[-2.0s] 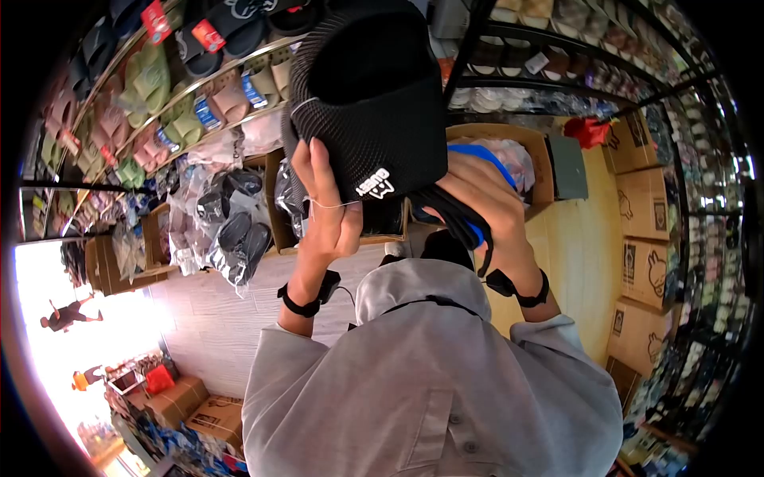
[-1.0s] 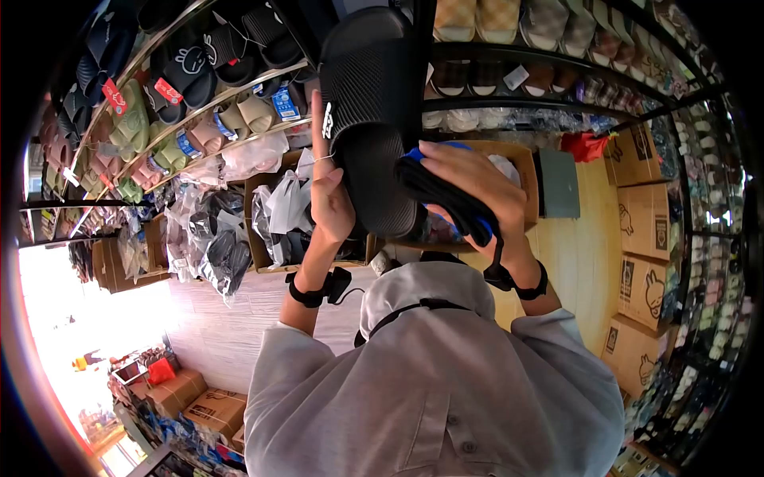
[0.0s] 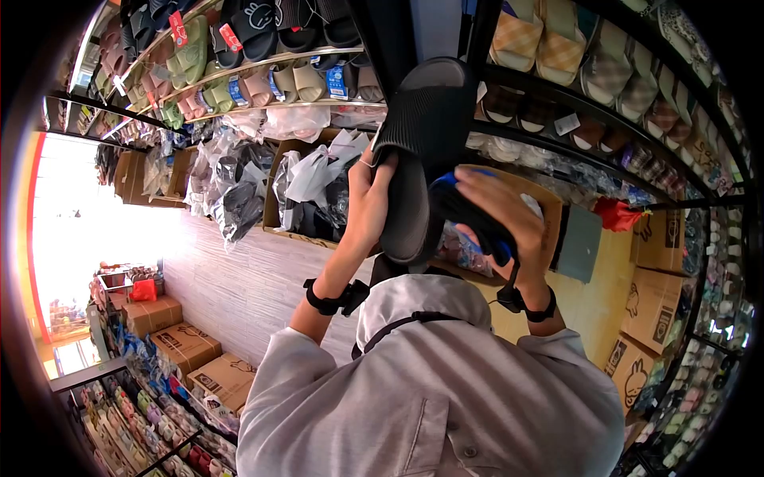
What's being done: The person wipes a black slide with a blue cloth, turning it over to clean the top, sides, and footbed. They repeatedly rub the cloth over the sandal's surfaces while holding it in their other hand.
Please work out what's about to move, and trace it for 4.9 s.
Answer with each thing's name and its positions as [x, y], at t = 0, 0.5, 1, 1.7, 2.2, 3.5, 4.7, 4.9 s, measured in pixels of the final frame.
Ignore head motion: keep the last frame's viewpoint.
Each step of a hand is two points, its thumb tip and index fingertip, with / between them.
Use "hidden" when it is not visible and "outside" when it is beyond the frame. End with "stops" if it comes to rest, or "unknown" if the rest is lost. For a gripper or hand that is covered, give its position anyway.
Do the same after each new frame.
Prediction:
black slide sandal: [420, 153] [424, 186] [430, 203] [415, 217] [407, 227] [422, 231] [407, 252] [404, 249]
blue cloth with black edging: [473, 215] [472, 228] [468, 255] [463, 249] [469, 257] [479, 267] [476, 272] [466, 280]
left hand: [391, 155]/[398, 139] [391, 197]/[390, 160] [393, 219]/[402, 207] [382, 217]/[382, 179] [351, 229]/[387, 191] [392, 241]/[389, 179] [369, 272]/[389, 211] [365, 266]/[381, 211]
right hand: [454, 223]/[460, 178] [445, 258]/[436, 240] [435, 287]/[425, 271] [432, 276]/[423, 260] [421, 283]/[427, 261] [438, 304]/[438, 287] [450, 291]/[433, 267] [442, 304]/[424, 285]

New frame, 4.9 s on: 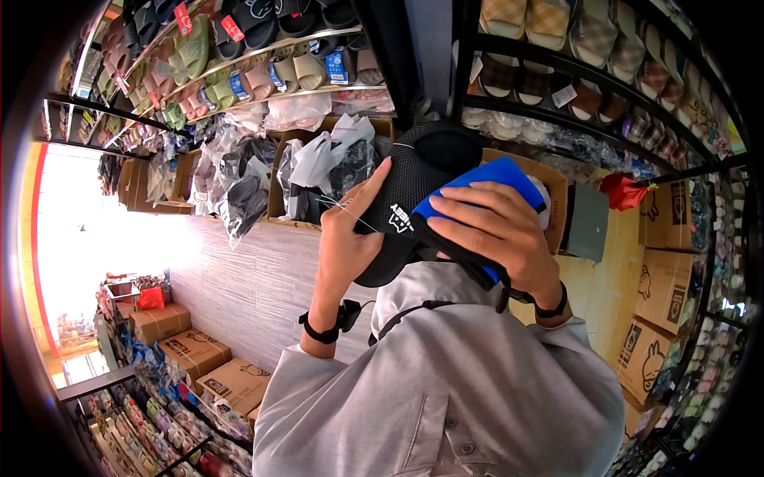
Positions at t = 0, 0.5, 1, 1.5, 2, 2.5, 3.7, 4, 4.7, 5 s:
black slide sandal: [412, 197] [409, 205] [424, 209] [431, 203] [425, 202] [426, 198] [408, 200] [411, 209] stops
blue cloth with black edging: [480, 211] [477, 219] [501, 215] [519, 207] [509, 213] [494, 236] [492, 213] [495, 213] [475, 239] [477, 232]
left hand: [372, 220]/[386, 155] [373, 229]/[386, 165] [382, 234]/[398, 167] [387, 224]/[398, 159] [383, 221]/[386, 154] [379, 220]/[384, 153] [373, 215]/[368, 157] [375, 221]/[375, 161] [367, 225]/[371, 162] [368, 227]/[377, 162]
right hand: [457, 242]/[436, 218] [460, 257]/[432, 236] [482, 247]/[457, 223] [491, 242]/[469, 212] [487, 246]/[461, 217] [468, 297]/[453, 261] [451, 241]/[445, 205] [459, 234]/[461, 193] [439, 280]/[431, 253] [431, 272]/[430, 240]

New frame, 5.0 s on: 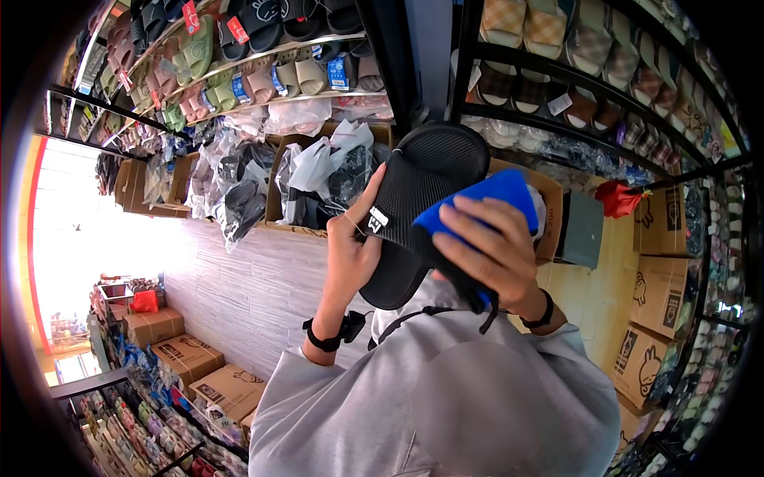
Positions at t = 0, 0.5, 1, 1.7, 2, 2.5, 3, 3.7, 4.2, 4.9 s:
blue cloth with black edging: [480, 227] [477, 235] [484, 225] [481, 210] [485, 205] [481, 211] [469, 230] [476, 230] [490, 201] [477, 228]
right hand: [434, 267]/[435, 234] [433, 281]/[427, 255] [442, 264]/[438, 237] [452, 246]/[430, 222] [456, 244]/[434, 218] [455, 249]/[432, 223] [444, 275]/[417, 258] [452, 272]/[426, 251] [460, 233]/[445, 202] [459, 271]/[430, 251]

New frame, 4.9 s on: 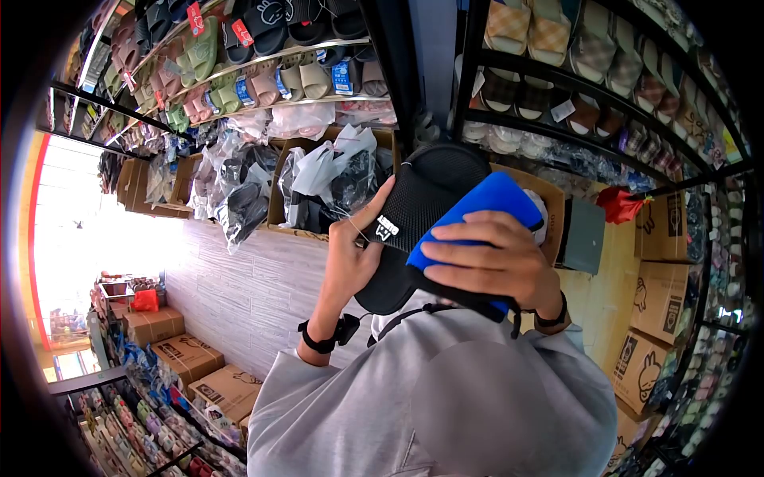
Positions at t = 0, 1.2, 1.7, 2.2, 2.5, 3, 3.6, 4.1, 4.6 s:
black slide sandal: [418, 218] [421, 221] [415, 223] [424, 217] [426, 223] [435, 215] stops
blue cloth with black edging: [479, 238] [476, 240] [487, 221] [487, 237] [501, 226] [501, 234] [493, 240] [511, 218] [502, 235]
left hand: [372, 235]/[389, 175] [382, 232]/[399, 174] [380, 234]/[394, 178] [383, 235]/[400, 176] [387, 239]/[406, 177] [397, 233]/[416, 174] [392, 235]/[414, 177] stops
right hand: [461, 280]/[432, 261] [459, 286]/[428, 267] [464, 252]/[440, 224] [458, 274]/[433, 252] [479, 248]/[454, 223] [475, 270]/[449, 246] [472, 279]/[441, 261] [490, 238]/[465, 212] [478, 267]/[452, 243]

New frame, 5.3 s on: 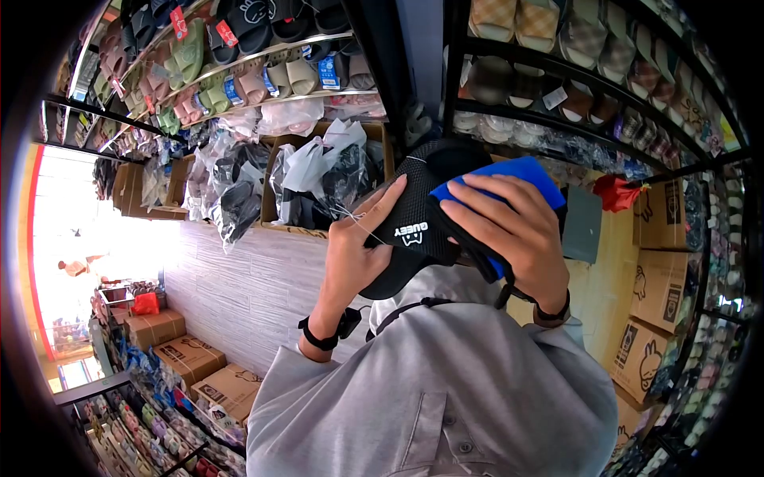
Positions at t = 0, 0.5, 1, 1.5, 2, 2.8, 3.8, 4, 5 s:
blue cloth with black edging: [500, 209] [489, 236] [489, 218] [488, 205] [479, 214] [469, 224] [487, 211] [478, 227] [479, 213]
left hand: [380, 234]/[401, 175] [372, 233]/[392, 172] [368, 227]/[380, 166] [366, 224]/[379, 165] [361, 229]/[379, 172] [364, 227]/[378, 166] [363, 231]/[381, 170] [363, 231]/[381, 170] [359, 235]/[376, 172]
right hand: [472, 238]/[449, 207] [480, 276]/[446, 250] [471, 242]/[441, 217] [461, 229]/[440, 194] [468, 228]/[447, 196] [458, 262]/[423, 243] [467, 241]/[438, 212] [465, 266]/[431, 245] [460, 243]/[436, 217]

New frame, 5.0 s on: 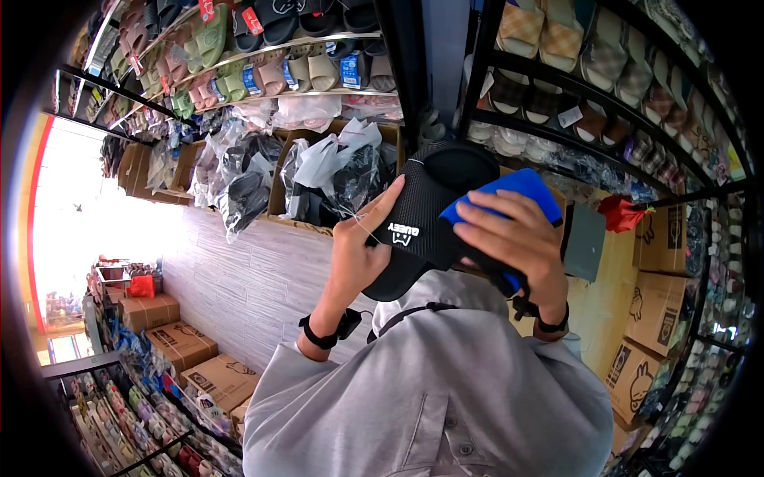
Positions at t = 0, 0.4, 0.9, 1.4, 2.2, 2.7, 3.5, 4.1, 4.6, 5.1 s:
black slide sandal: [425, 218] [424, 221] [422, 218] [425, 215] [424, 217] [426, 215] [421, 214] [423, 214] [419, 209] [415, 206]
blue cloth with black edging: [501, 223] [499, 223] [490, 234] [484, 245] [494, 236] [487, 240] [490, 225] [485, 245] stops
left hand: [377, 235]/[401, 174] [377, 237]/[401, 178] [371, 237]/[393, 174] [378, 232]/[399, 173] [384, 235]/[405, 175] [385, 234]/[406, 176] [384, 230]/[403, 174] [373, 237]/[397, 174] [372, 231]/[389, 172] [364, 232]/[378, 169]
right hand: [480, 250]/[460, 223] [477, 253]/[453, 224] [466, 272]/[437, 251] [460, 285]/[432, 267] [475, 264]/[447, 237] [461, 276]/[435, 254] [469, 255]/[443, 229] [460, 280]/[429, 257] [452, 294]/[424, 275] [467, 282]/[439, 258]

